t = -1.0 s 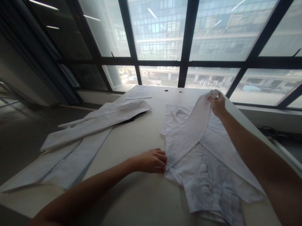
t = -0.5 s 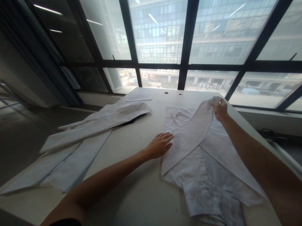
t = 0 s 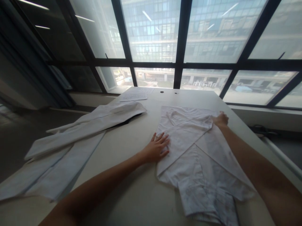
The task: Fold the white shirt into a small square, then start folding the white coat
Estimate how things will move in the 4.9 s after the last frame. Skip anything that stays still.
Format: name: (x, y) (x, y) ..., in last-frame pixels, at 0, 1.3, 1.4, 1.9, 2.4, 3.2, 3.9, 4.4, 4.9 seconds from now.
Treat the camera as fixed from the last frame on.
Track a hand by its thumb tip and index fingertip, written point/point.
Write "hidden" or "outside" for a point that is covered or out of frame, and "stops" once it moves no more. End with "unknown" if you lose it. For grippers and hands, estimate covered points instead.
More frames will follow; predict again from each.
white shirt: (196, 150) (195, 147) (195, 147) (194, 147) (188, 138) (185, 133) stops
left hand: (169, 152)/(171, 141) (168, 147)/(170, 136) (167, 146)/(168, 136) (176, 157)/(180, 147) (170, 144)/(174, 136) (160, 128)/(163, 123) (166, 135)/(168, 129) (170, 144)/(175, 136) (151, 124)/(152, 118)

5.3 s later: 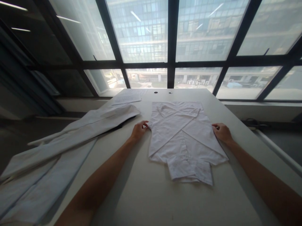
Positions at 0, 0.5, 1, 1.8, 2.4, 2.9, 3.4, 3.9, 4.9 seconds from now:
left hand: (148, 127)/(149, 122) (149, 127)/(152, 122) (157, 132)/(159, 126) (163, 146)/(168, 137) (170, 168)/(180, 162) (172, 150)/(165, 157) (170, 148)/(170, 140) (169, 149)/(172, 149) (187, 164)/(190, 145)
right hand: (214, 127)/(212, 126) (214, 127)/(212, 126) (214, 126)/(211, 123) (201, 138)/(197, 131) (211, 171)/(199, 159) (203, 152)/(205, 156) (203, 152)/(199, 149) (204, 153)/(199, 152) (184, 158)/(183, 143)

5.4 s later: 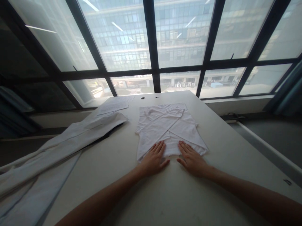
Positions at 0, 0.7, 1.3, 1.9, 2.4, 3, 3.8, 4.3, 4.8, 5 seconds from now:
white shirt: (168, 130) (168, 131) (167, 130) (170, 131) (175, 132) (176, 131) (170, 136) stops
left hand: (170, 161)/(166, 145) (160, 151)/(159, 142) (149, 145)/(154, 140) (156, 150)/(159, 146) (182, 156)/(181, 148) (150, 128)/(151, 123) (149, 149)/(142, 139) (125, 157)/(127, 145) (115, 150)/(123, 145) (118, 154)/(124, 147)
right hand: (177, 160)/(177, 145) (181, 149)/(178, 143) (180, 156)/(171, 151) (179, 152)/(183, 155) (196, 141)/(197, 142) (197, 154)/(196, 144) (204, 147)/(198, 137) (214, 170)/(205, 155) (216, 170)/(204, 169) (216, 168)/(200, 165)

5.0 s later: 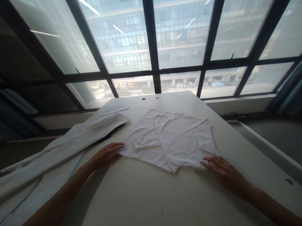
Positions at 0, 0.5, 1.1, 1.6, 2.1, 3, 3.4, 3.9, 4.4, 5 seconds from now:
white shirt: (170, 138) (170, 138) (169, 139) (170, 132) (172, 132) (173, 132) (175, 132) (174, 131) (172, 131) (172, 132)
left hand: (120, 154)/(126, 147) (120, 152)/(124, 150) (118, 155)/(120, 154) (130, 129)/(128, 133) (138, 129)/(135, 134) (160, 143)/(162, 135) unknown
right hand: (217, 167)/(201, 164) (212, 168)/(206, 168) (214, 166)/(211, 167) (209, 143)/(209, 145) (207, 141)/(208, 144) (208, 142)/(209, 141) (190, 140)/(188, 133) (163, 145)/(163, 136) (181, 145)/(181, 135) (210, 143)/(208, 133)

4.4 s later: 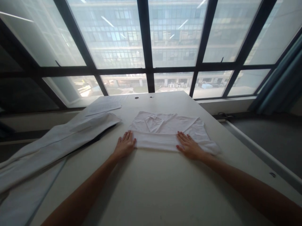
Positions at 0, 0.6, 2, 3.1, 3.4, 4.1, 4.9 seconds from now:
white shirt: (167, 132) (167, 132) (169, 141) (166, 141) (166, 146) (164, 146) (170, 145)
left hand: (134, 140)/(134, 134) (134, 140)/(133, 133) (141, 129)/(139, 123) (134, 116)/(134, 116) (131, 128)/(130, 130) (129, 145)/(133, 145) (179, 139)/(180, 140)
right hand: (177, 146)/(176, 135) (204, 143)/(202, 133) (198, 126)/(194, 124) (185, 120)/(185, 120) (190, 127)/(188, 128) (192, 134)/(190, 135) (181, 141)/(182, 142)

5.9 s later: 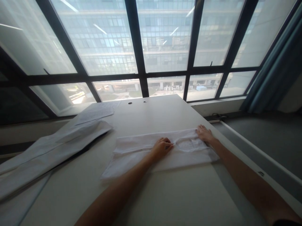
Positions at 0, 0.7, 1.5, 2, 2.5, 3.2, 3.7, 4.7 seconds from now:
left hand: (173, 146)/(175, 148) (171, 145)/(173, 144) (135, 141)/(134, 135) (127, 142)/(126, 136) (126, 142)/(126, 136) unknown
right hand: (197, 130)/(196, 128) (174, 140)/(172, 136) (174, 145)/(171, 139) (174, 144)/(171, 138) (174, 144)/(171, 137) (181, 136)/(177, 132) (178, 138)/(174, 136) (177, 138)/(176, 140)

